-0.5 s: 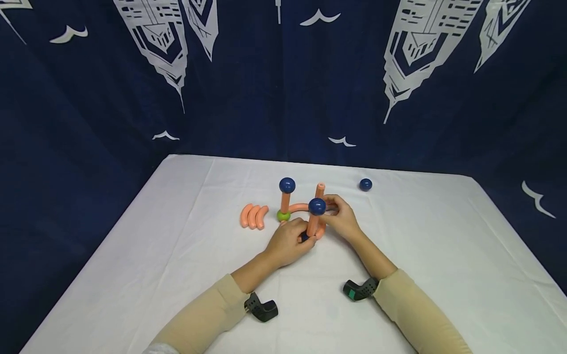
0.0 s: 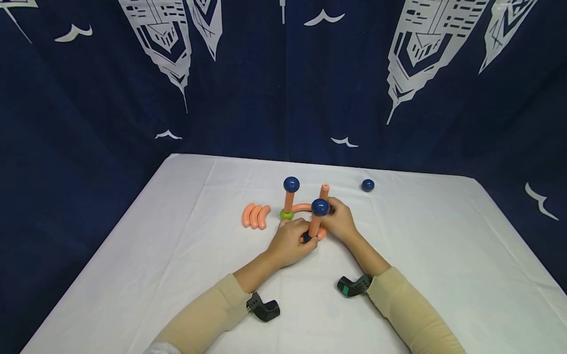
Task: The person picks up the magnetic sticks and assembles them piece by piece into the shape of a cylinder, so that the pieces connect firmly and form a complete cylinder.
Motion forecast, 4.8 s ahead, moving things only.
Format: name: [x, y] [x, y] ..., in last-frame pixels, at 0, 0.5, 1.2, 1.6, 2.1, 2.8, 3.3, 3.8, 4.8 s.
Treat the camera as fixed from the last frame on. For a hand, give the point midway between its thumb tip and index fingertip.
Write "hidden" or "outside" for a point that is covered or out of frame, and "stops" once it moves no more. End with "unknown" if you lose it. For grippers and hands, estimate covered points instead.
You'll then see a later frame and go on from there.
magnetic stick and ball structure: [306, 211] [309, 211] [316, 214] stops
blue magnetic ball: [321, 206] [319, 206] [316, 202] [313, 201] [309, 200] stops
left hand: [321, 238] [319, 237] [318, 232] [315, 229] [314, 227] [313, 228] [307, 224] [274, 207] [276, 213]
right hand: [322, 208] [329, 210] [336, 216] [339, 219] [340, 222] stops

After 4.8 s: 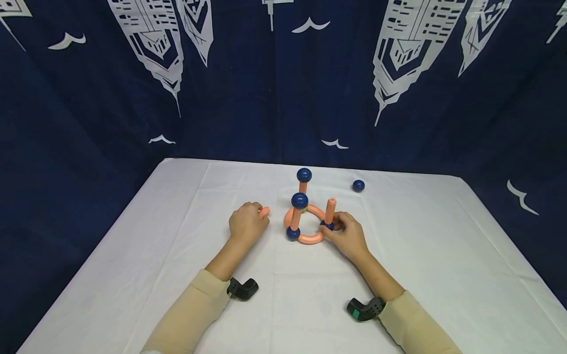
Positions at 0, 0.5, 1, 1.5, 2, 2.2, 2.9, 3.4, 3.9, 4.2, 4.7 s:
curved peach magnetic stick: [263, 213] [265, 214] [268, 209] [275, 190] [285, 182] stops
left hand: [269, 214] [275, 216] [279, 209] [286, 188] [296, 180] [298, 181] [298, 180] [300, 179] [289, 181] [289, 208] [305, 235]

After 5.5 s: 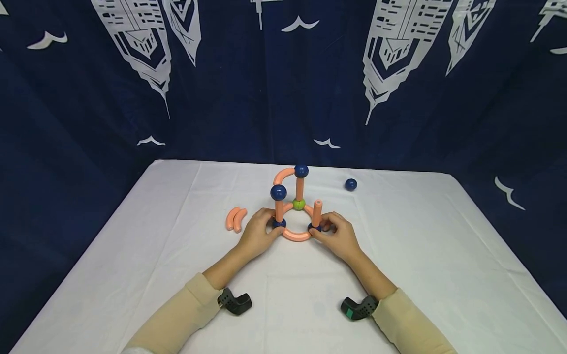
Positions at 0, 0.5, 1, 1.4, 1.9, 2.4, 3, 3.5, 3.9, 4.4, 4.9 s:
blue magnetic ball: [351, 184] [351, 184] [351, 184] [351, 184] [351, 184] [350, 184] [350, 185] [339, 188] [336, 193] [332, 194] [322, 194]
right hand: [319, 228] [318, 228] [319, 230] [327, 221] [352, 191] [359, 183] [358, 186] [346, 188] [341, 193] [336, 194] [327, 195]

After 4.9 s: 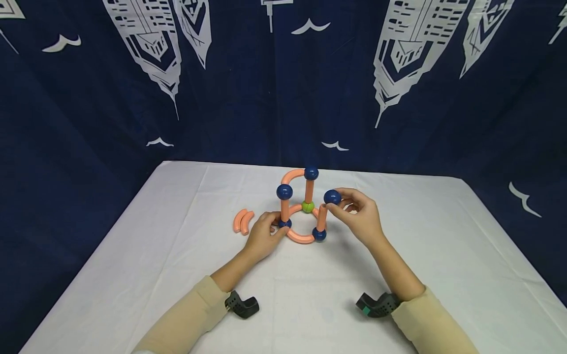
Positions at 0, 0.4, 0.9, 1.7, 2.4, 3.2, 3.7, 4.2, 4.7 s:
blue magnetic ball: [284, 192] [285, 192] [284, 191] [283, 190] [281, 185] [289, 181] [294, 176] stops
blue magnetic ball: [332, 198] [327, 201] [326, 200] [324, 202] [312, 208] [302, 212] [305, 206] stops
curved peach magnetic stick: [291, 174] [292, 174] [291, 174] [293, 173] [300, 174] [310, 178] [316, 173] stops
left hand: [293, 222] [293, 222] [293, 222] [292, 220] [285, 217] [287, 216] [292, 219] [289, 222] [269, 214]
right hand: [336, 199] [332, 202] [329, 215] [323, 233] [315, 243] [305, 248] [309, 243] stops

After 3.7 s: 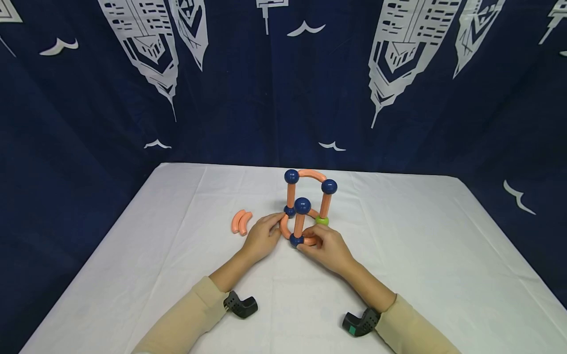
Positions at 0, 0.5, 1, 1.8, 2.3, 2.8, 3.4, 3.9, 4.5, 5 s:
curved peach magnetic stick: [244, 222] [244, 222] [247, 221] [252, 218] [252, 212] [261, 214] [270, 201] [275, 186] [279, 184] [282, 184]
left hand: [289, 220] [287, 222] [266, 215] [255, 223] [259, 214] [273, 212] [282, 199] [285, 186] [288, 184] [290, 183]

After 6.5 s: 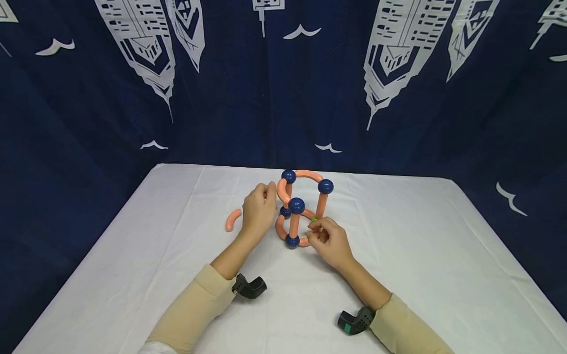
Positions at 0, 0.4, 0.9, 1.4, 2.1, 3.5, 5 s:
blue magnetic ball: [289, 176] [289, 176] [288, 176] [292, 174] [303, 175] [319, 186] [322, 192]
blue magnetic ball: [297, 206] [297, 206] [297, 206] [292, 204] [284, 197] [280, 188] [283, 185]
curved peach magnetic stick: [309, 174] [309, 173] [309, 173] [313, 174] [323, 182] [326, 203] [321, 208]
curved peach magnetic stick: [282, 192] [282, 191] [281, 191] [281, 187] [285, 179] [299, 179] [305, 181]
left hand: [281, 190] [291, 224] [304, 238] [299, 236] [288, 230] [288, 212] [292, 211]
right hand: [316, 232] [327, 218] [322, 217] [321, 221] [319, 232] [304, 244] [295, 246]

